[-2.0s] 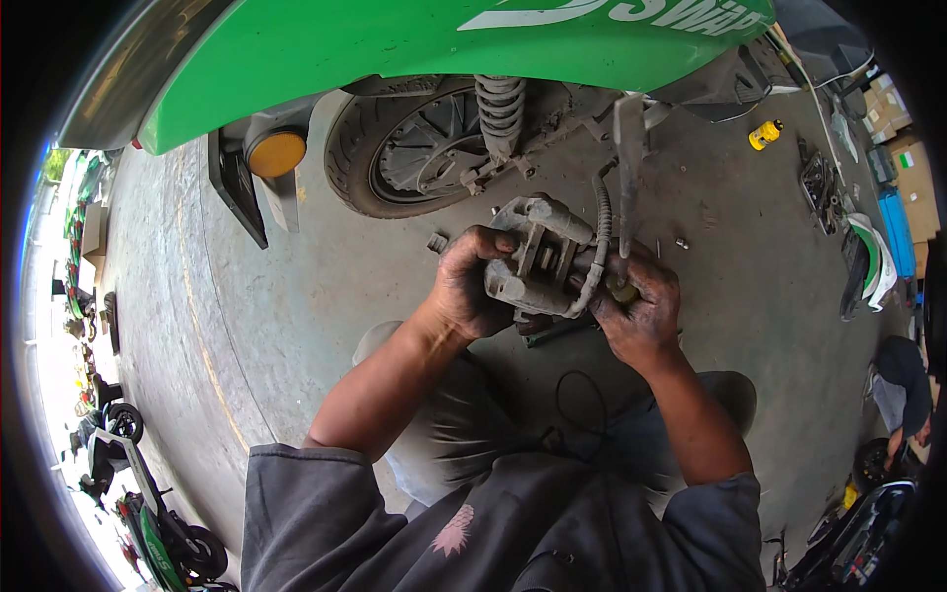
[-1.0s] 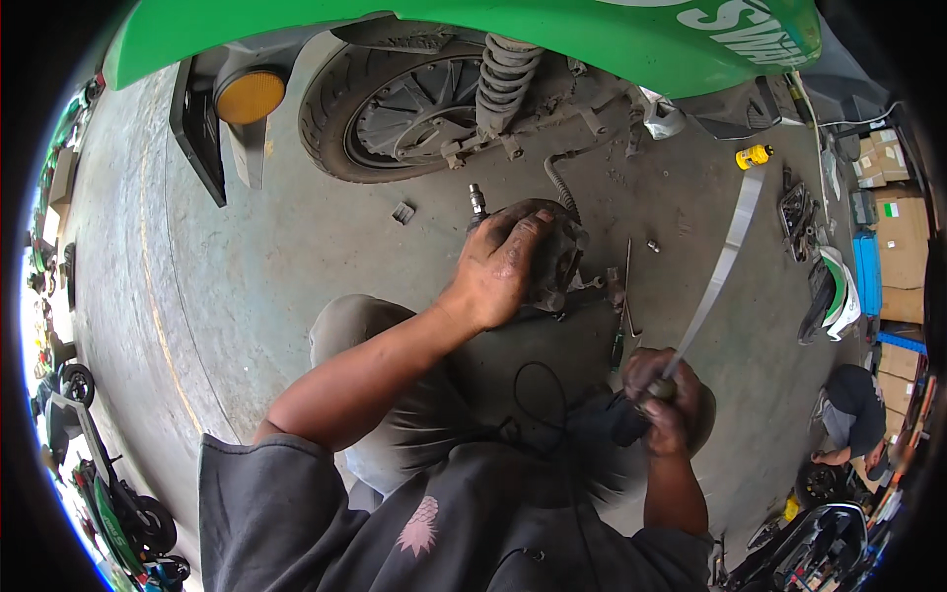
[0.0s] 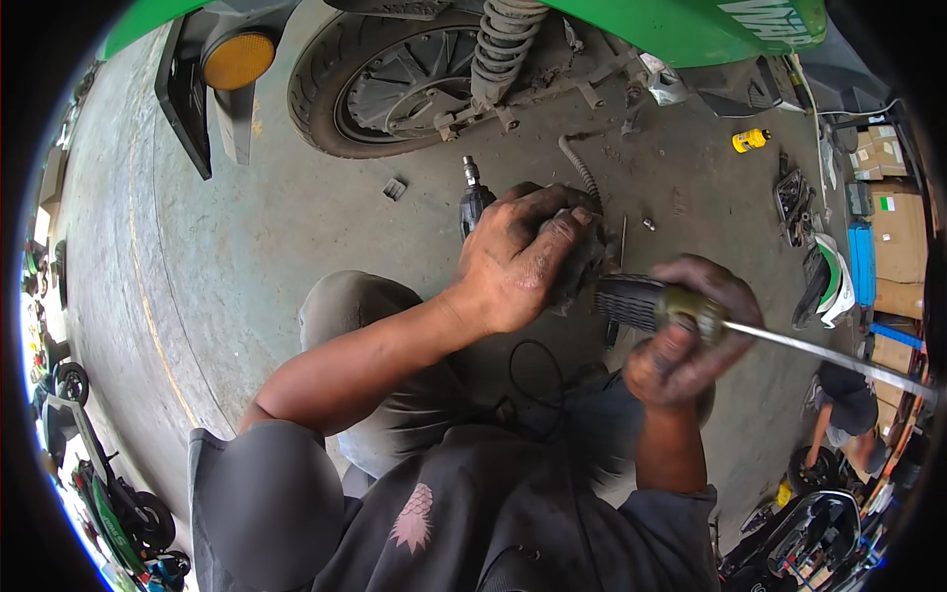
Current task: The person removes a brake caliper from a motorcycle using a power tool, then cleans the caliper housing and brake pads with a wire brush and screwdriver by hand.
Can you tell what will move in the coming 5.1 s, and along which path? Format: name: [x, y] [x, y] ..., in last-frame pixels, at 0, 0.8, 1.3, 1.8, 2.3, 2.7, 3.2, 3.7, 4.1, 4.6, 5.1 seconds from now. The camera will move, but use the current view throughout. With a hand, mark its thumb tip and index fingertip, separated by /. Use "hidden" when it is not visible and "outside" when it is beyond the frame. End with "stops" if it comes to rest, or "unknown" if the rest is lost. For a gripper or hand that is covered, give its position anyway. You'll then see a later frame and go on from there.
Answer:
grey metal brake caliper with hose: [574, 255] [499, 179] [475, 153] [485, 167] [496, 168] [551, 241] [484, 173] [521, 234] [577, 264] [602, 262] [642, 293]
long screwdriver with yellow and black handle: [725, 324] [748, 293] [603, 375] [601, 379] [594, 369] [604, 341] [734, 339] [632, 297] stops
left hand: [570, 217]/[573, 218] [465, 115]/[516, 123] [457, 136]/[487, 99] [471, 195]/[478, 112] [500, 206]/[484, 109] [539, 294]/[544, 199] [464, 140]/[484, 117] [499, 185]/[529, 195] [574, 242]/[586, 241] [604, 245]/[595, 240] [646, 289]/[630, 270]
right hand: [671, 339]/[724, 287] [697, 357]/[711, 285] [629, 445]/[614, 399] [627, 428]/[571, 425] [617, 420]/[555, 426] [621, 389]/[563, 385] [725, 377]/[731, 356] [636, 344]/[642, 327] [718, 306]/[723, 297] [745, 269]/[751, 261] [767, 215]/[776, 208]

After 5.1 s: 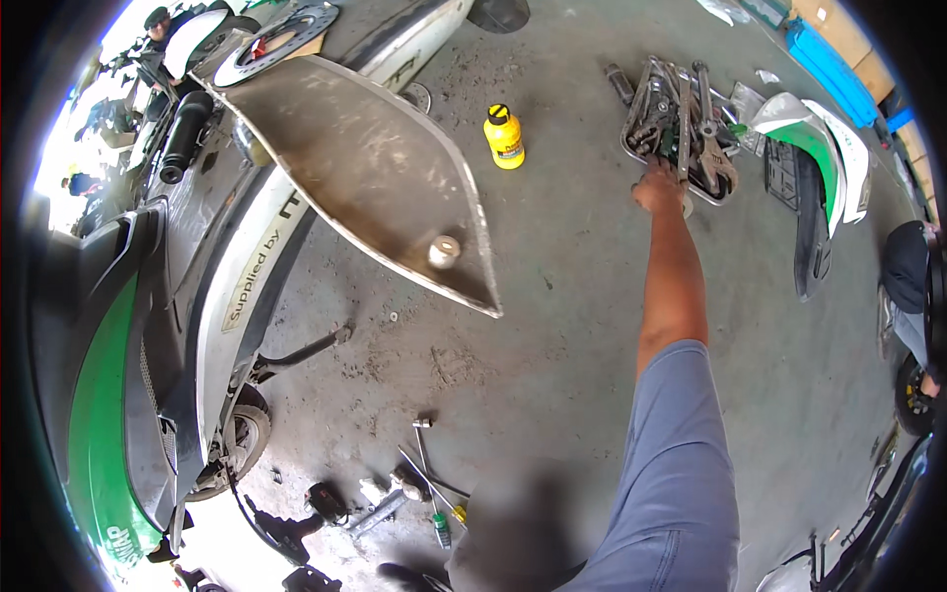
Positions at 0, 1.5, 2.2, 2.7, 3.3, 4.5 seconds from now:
grey metal brake caliper with hose: [308, 582] [309, 570] [303, 564] [251, 581] outside [242, 591]
pliers with green and black handles: hidden hidden hidden hidden [260, 574] [285, 575]
metal tray of wrenches and tools: [678, 130] [583, 354] [528, 396] stops
left hand: [305, 580]/[306, 562] [289, 567]/[305, 550] [278, 561]/[298, 543] [223, 586]/[233, 557] outside/[222, 575] [226, 591]/[223, 570]
right hand: [644, 190]/[654, 159] [580, 397]/[586, 386] [618, 425]/[633, 392] [597, 399]/[594, 368] [285, 591]/[255, 581] [309, 591]/[280, 577]

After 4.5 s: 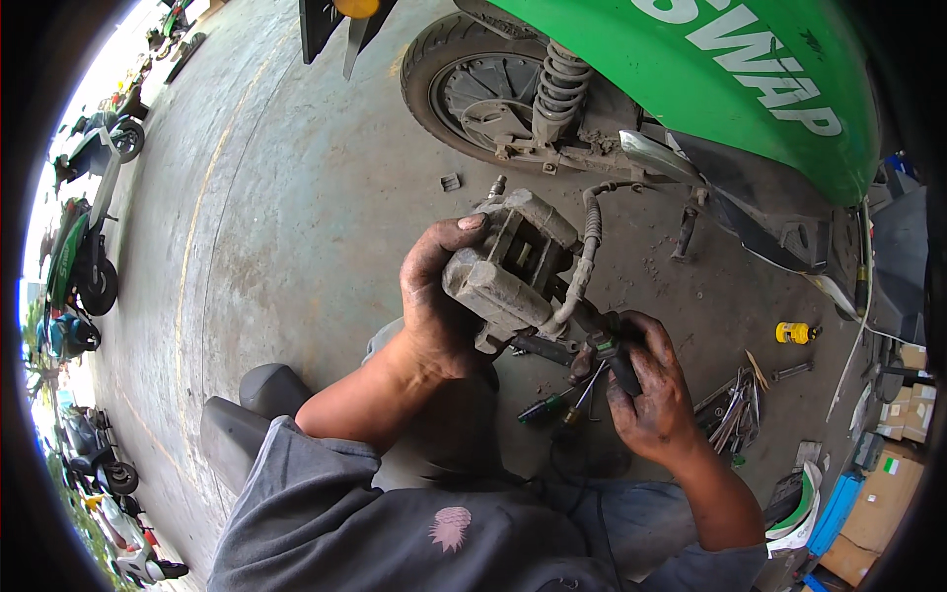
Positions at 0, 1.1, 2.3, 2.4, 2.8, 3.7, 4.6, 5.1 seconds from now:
grey metal brake caliper with hose: [513, 268] [537, 301] [512, 295] [515, 295] [540, 322] [536, 298] [544, 311] [541, 313]
pliers with green and black handles: [601, 339] [613, 362] [645, 350] [648, 352] [651, 373] [648, 355] [651, 362] [641, 358]
left hand: [460, 217]/[535, 214] [491, 243]/[565, 247] [453, 269]/[547, 217] [467, 279]/[550, 224] [532, 337]/[581, 259] [505, 267]/[572, 235] [529, 307]/[574, 260] [512, 300]/[561, 266]
right hand: [615, 388]/[611, 340] [621, 399]/[617, 352] [678, 389]/[688, 364] [682, 392]/[690, 367] [686, 396]/[682, 360] [668, 399]/[666, 339] [690, 374]/[689, 345] [666, 380]/[672, 332]

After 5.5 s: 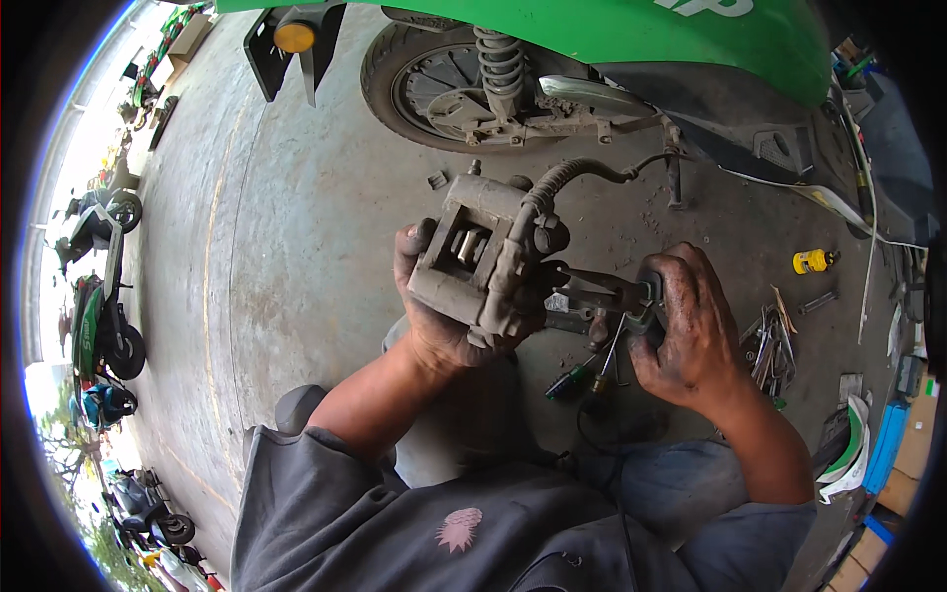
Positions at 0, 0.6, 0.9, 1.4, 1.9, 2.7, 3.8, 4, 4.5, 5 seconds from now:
grey metal brake caliper with hose: [485, 256] [488, 250] [525, 253] [549, 285] [571, 321] [490, 254] [539, 288] [483, 256] [500, 277] [534, 324]
pliers with green and black handles: [629, 300] [589, 285] [631, 295] [653, 317] [657, 361] [751, 329] [661, 317] [685, 329] [631, 306] [641, 337]
left hand: [402, 220]/[527, 193] [447, 200]/[541, 200] [511, 302]/[528, 161] [557, 358]/[580, 238] [574, 373]/[578, 310] [508, 322]/[453, 221] [566, 345]/[529, 262] [539, 326]/[509, 240] [478, 299]/[507, 215] [495, 357]/[546, 223]
right hand: [647, 327]/[650, 265] [611, 327]/[620, 252] [639, 345]/[649, 284] [671, 355]/[675, 297] [677, 400]/[672, 336] [746, 356]/[765, 308] [680, 344]/[685, 279] [700, 369]/[691, 318] [641, 357]/[653, 291] [640, 391]/[652, 337]

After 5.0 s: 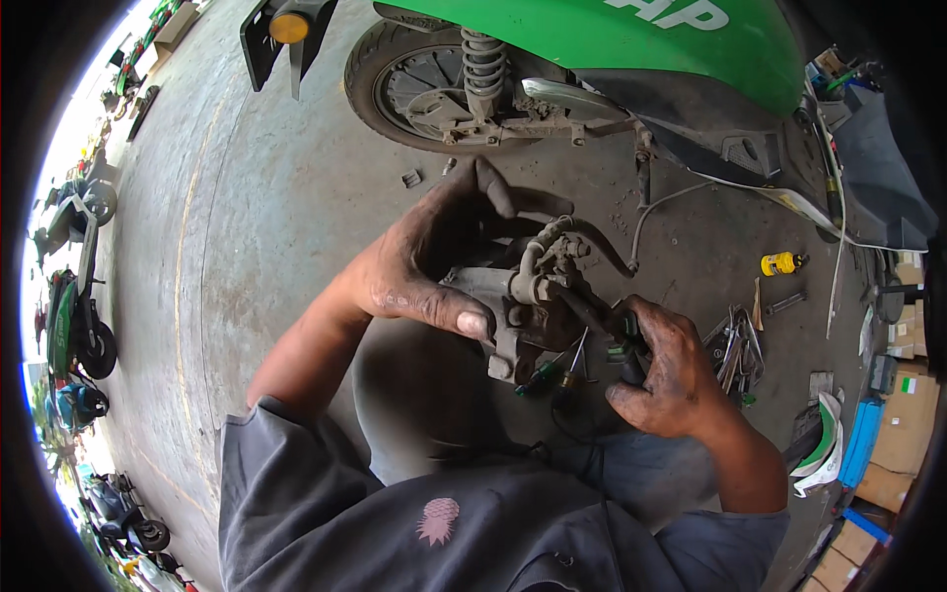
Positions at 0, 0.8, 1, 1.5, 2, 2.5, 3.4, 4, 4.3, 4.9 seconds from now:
grey metal brake caliper with hose: [516, 303] [598, 268] [597, 255] [592, 274] [596, 269] [585, 288] [605, 265] [626, 292] [620, 276] [594, 277]
pliers with green and black handles: [614, 327] [641, 317] [681, 311] [657, 326] [633, 325] [636, 320] [646, 313] [679, 276] [695, 275] [644, 271]
left hand: [481, 332]/[528, 213] [616, 306]/[626, 203] [615, 309]/[633, 197] [595, 329]/[626, 220] [606, 334]/[634, 218] [577, 319]/[633, 233] [607, 316]/[623, 202] [618, 347]/[647, 218] [590, 197]/[600, 188] [605, 227]/[604, 238]
right hand: [614, 378]/[625, 327] [624, 359]/[640, 336] [655, 355]/[666, 312] [655, 373]/[673, 304] [611, 357]/[631, 309] [632, 355]/[646, 307] [605, 324]/[615, 303] [646, 299]/[635, 236] [651, 321]/[646, 249] [591, 330]/[632, 245]

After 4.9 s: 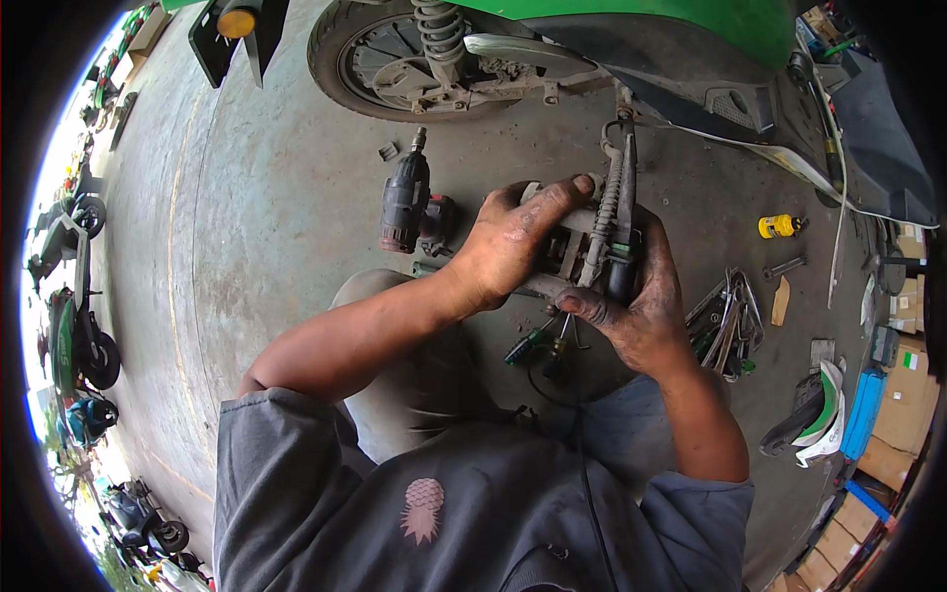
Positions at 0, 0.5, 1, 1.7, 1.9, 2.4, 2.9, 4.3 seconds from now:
grey metal brake caliper with hose: [570, 244] [539, 259] [559, 336] [619, 322] [617, 329] [615, 324] [621, 350] [608, 361]
pliers with green and black handles: [624, 237] [711, 240] [623, 351] [637, 372] [636, 372] [646, 370] stops
left hand: [579, 190]/[582, 202] [533, 183]/[574, 227] [574, 309]/[561, 297] [632, 322]/[632, 308] [625, 335]/[626, 318] [632, 308]/[617, 311] [635, 314]/[633, 340] [620, 335]/[609, 336]
right hand: [566, 303]/[611, 209] [697, 297]/[720, 241] [616, 359]/[624, 349] [637, 373]/[643, 370] [635, 377]/[645, 370] [704, 381]/[713, 380] [740, 381]/[739, 377] [733, 384]/[738, 386]

